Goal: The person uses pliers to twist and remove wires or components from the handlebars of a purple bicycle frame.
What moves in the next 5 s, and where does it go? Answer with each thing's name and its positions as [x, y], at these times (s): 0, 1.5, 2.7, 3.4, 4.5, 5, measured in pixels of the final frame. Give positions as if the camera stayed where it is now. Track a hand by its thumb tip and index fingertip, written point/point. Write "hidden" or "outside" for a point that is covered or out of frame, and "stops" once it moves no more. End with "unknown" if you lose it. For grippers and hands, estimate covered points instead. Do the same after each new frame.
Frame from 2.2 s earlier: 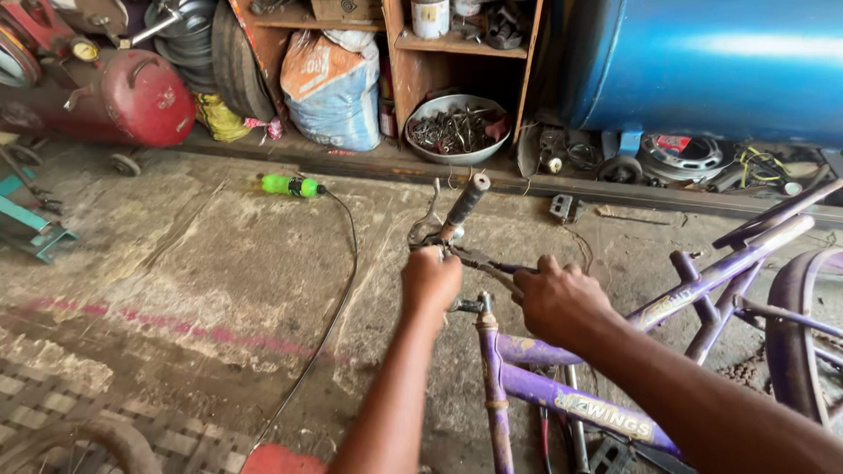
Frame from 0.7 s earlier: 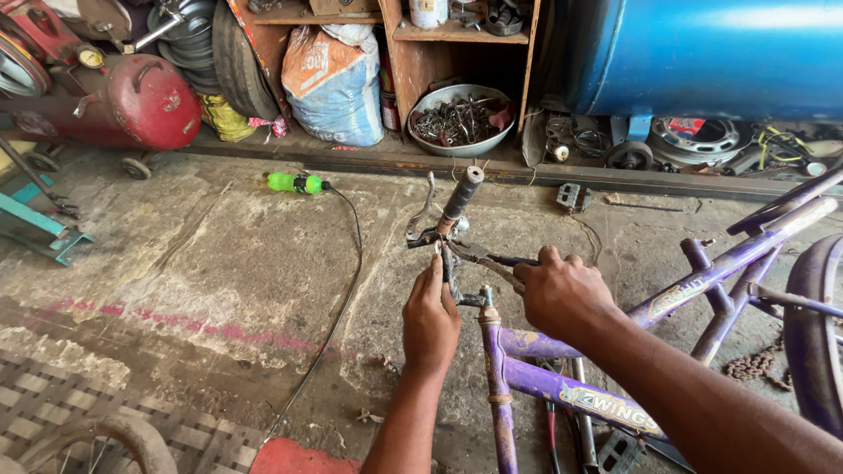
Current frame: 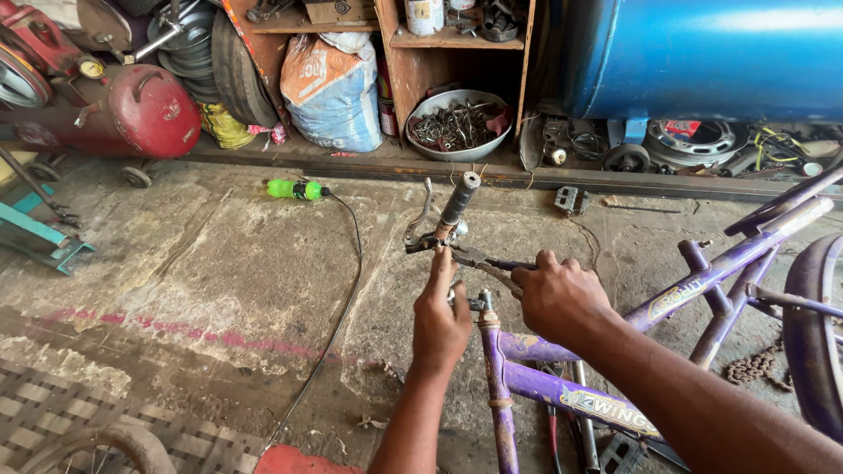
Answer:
small silver wrench: [440, 253] [408, 233] [430, 256] [432, 250] [409, 251] [416, 269]
left hand: [458, 282]/[443, 247] [389, 225]/[394, 226] [424, 266]/[434, 248] [426, 256]/[439, 269] [400, 248]/[409, 242] [413, 273]/[418, 268]

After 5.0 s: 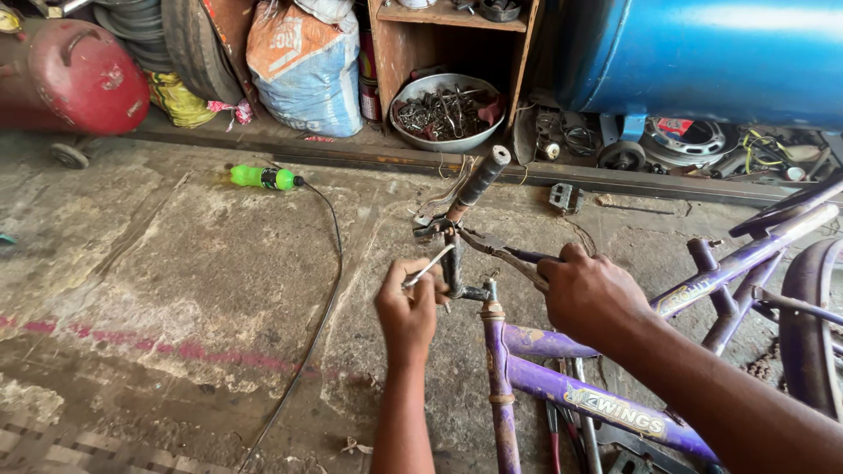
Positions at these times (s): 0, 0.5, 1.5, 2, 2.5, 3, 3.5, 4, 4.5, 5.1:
small silver wrench: [427, 267] [427, 262] [444, 248] [433, 235] [415, 195] [421, 240] [393, 255] [425, 243] [429, 252] [445, 235]
left hand: [424, 271]/[429, 266] [435, 279]/[427, 259] [445, 263]/[443, 236] [450, 221]/[454, 226] [427, 178]/[424, 205] [392, 232]/[419, 237] [377, 242]/[394, 245] [422, 250]/[428, 232] [429, 259]/[433, 236] [448, 252]/[446, 232]
right hand: [559, 281]/[544, 274] [561, 278]/[546, 271] [559, 281]/[545, 270] [555, 280]/[547, 276] [550, 282]/[542, 276] [555, 278]/[548, 278] [537, 284]/[535, 265] [540, 281]/[535, 255] [556, 267]/[539, 251] [564, 274]/[539, 262]

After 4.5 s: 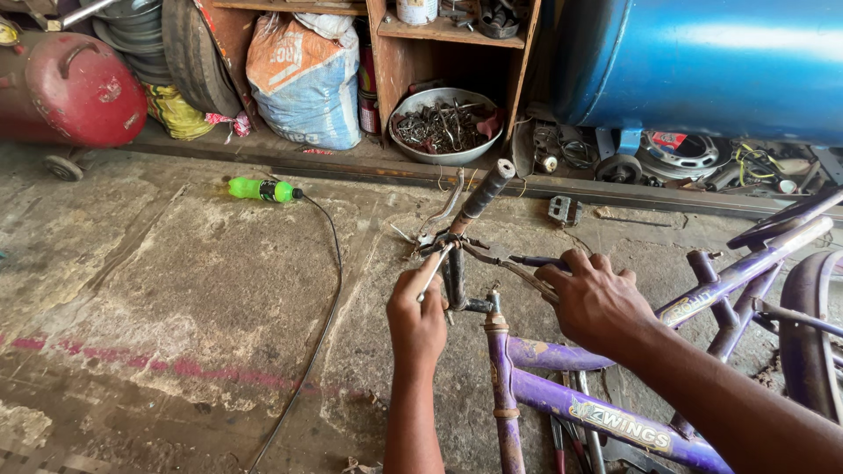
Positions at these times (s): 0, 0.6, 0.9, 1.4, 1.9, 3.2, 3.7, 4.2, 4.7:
pliers with blue handle: [516, 266] [514, 268] [516, 266] [520, 258] [514, 275] [445, 324] [445, 323] [429, 290] [520, 241]
small silver wrench: [433, 271] [450, 254] [446, 259] [439, 266] [431, 274] hidden hidden hidden hidden
left hand: [433, 278]/[437, 255] [453, 272]/[451, 251] [450, 267]/[449, 248] [456, 264]/[454, 248] [413, 260]/[435, 265] [426, 243]/[437, 251] [423, 249]/[431, 249] [317, 260]/[358, 246] [437, 226]/[429, 226]
right hand: [562, 287]/[544, 270] [571, 295]/[544, 281] [552, 291]/[539, 275] [564, 268]/[543, 268] [526, 298]/[528, 297] [446, 247]/[446, 236] [448, 244]/[450, 235] [454, 311]/[450, 286] [570, 251]/[548, 231]

